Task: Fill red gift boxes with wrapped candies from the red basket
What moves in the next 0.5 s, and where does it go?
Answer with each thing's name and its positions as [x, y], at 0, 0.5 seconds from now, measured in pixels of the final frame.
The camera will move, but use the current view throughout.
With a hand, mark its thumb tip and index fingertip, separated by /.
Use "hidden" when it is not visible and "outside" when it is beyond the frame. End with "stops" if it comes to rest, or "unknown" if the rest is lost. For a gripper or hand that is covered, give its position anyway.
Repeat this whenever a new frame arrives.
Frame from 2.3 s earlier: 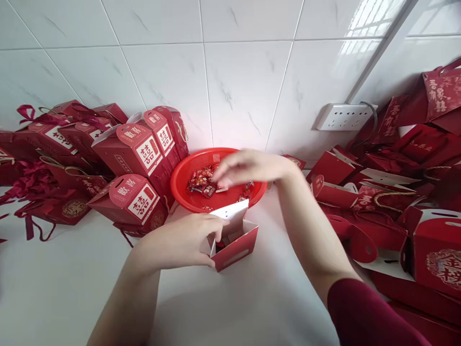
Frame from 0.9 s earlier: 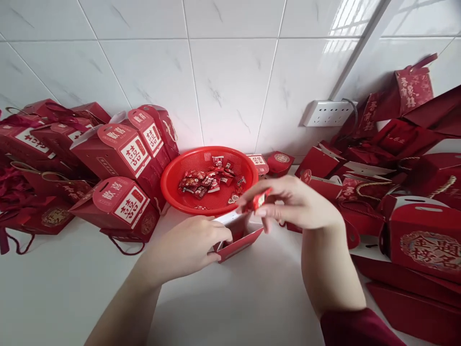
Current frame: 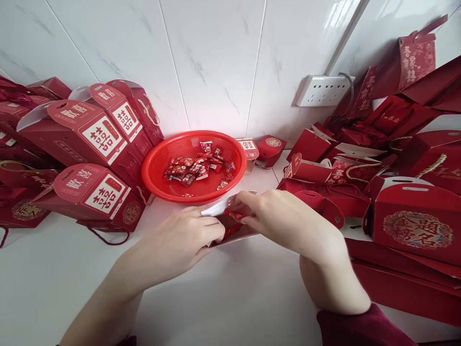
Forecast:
left hand: [211, 243]/[210, 248] [208, 219]/[220, 185]
right hand: [249, 211]/[245, 212] [241, 216]/[228, 176]

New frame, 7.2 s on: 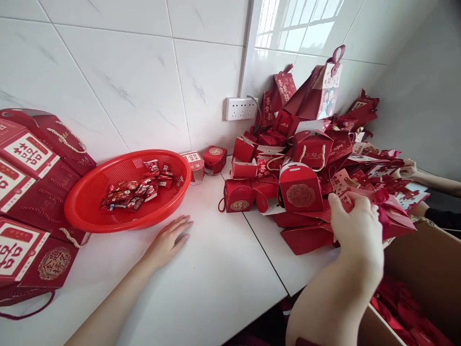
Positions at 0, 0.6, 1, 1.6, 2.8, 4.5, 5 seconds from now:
red gift box with window: [306, 237] [309, 232] [285, 218] [256, 202] [253, 211] [174, 269] [179, 277]
left hand: [188, 236]/[194, 223] [189, 236]/[194, 223] [188, 236]/[194, 224] [187, 237]/[194, 224] [188, 247]/[195, 234] [138, 302]/[138, 308] unknown
right hand: [304, 202]/[295, 190] [339, 222]/[347, 213] unknown

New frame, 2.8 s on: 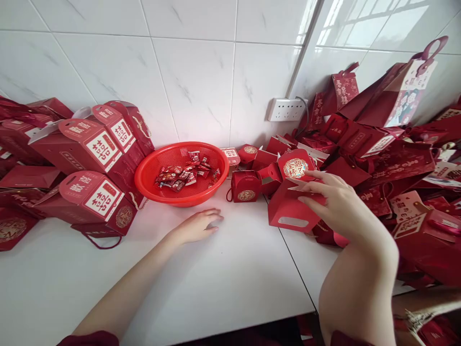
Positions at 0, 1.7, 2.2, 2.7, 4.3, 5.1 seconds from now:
red gift box with window: [292, 208] [212, 239] [215, 247] [204, 236] [190, 228] [199, 224]
left hand: [219, 227]/[226, 219] [187, 254]/[185, 259] unknown
right hand: [305, 195]/[294, 193] [233, 237]/[222, 237] [233, 228]/[227, 240] [223, 231]/[225, 232] unknown

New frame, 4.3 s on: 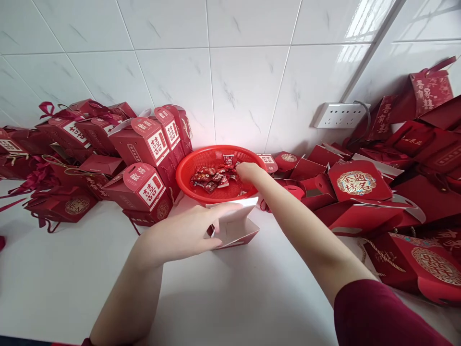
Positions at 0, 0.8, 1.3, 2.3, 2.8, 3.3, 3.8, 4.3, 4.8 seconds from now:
red gift box with window: [234, 227] [243, 224] [246, 225] [249, 227] [245, 245] [241, 243] [238, 232] [248, 225] [255, 230]
orange-red candy packet: hidden [256, 173] [256, 184] [249, 223] [247, 248] [238, 251] hidden hidden hidden
dark red wrapped candy: hidden hidden hidden hidden hidden hidden hidden [225, 182] [251, 220]
left hand: [220, 239]/[240, 209] [231, 227]/[246, 201] [235, 231]/[233, 225] [237, 237]/[244, 211] [231, 263]/[238, 248] [230, 268]/[228, 276] [230, 236]/[229, 236] [233, 178]/[230, 185] [249, 220]/[240, 212]

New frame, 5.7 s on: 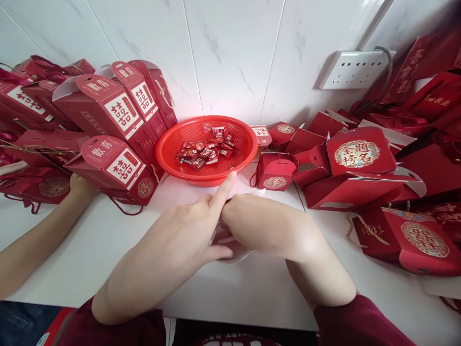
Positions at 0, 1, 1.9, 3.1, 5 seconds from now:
red gift box with window: [232, 245] hidden [230, 213] [228, 213] [226, 213]
left hand: [230, 246]/[236, 176] [188, 144]/[187, 137] [218, 177]/[228, 178] [199, 149]/[195, 148] [202, 150]/[199, 147]

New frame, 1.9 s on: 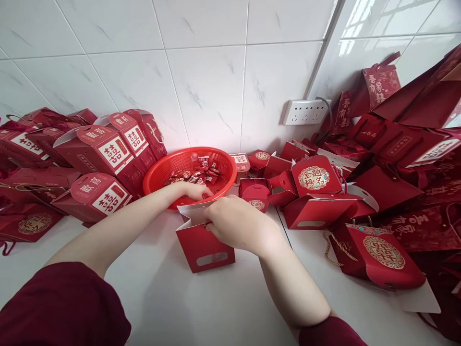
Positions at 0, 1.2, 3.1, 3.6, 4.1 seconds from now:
red, black and white wrapped candy: hidden hidden hidden [177, 168] [183, 191]
left hand: [204, 205]/[214, 205] [188, 178]/[185, 177] [191, 179]/[188, 177] [174, 168]/[180, 161] [177, 191]/[187, 180]
right hand: [216, 220]/[218, 229] [215, 220]/[212, 229] [212, 218]/[206, 223] [210, 218]/[209, 227] [212, 222]/[216, 227]

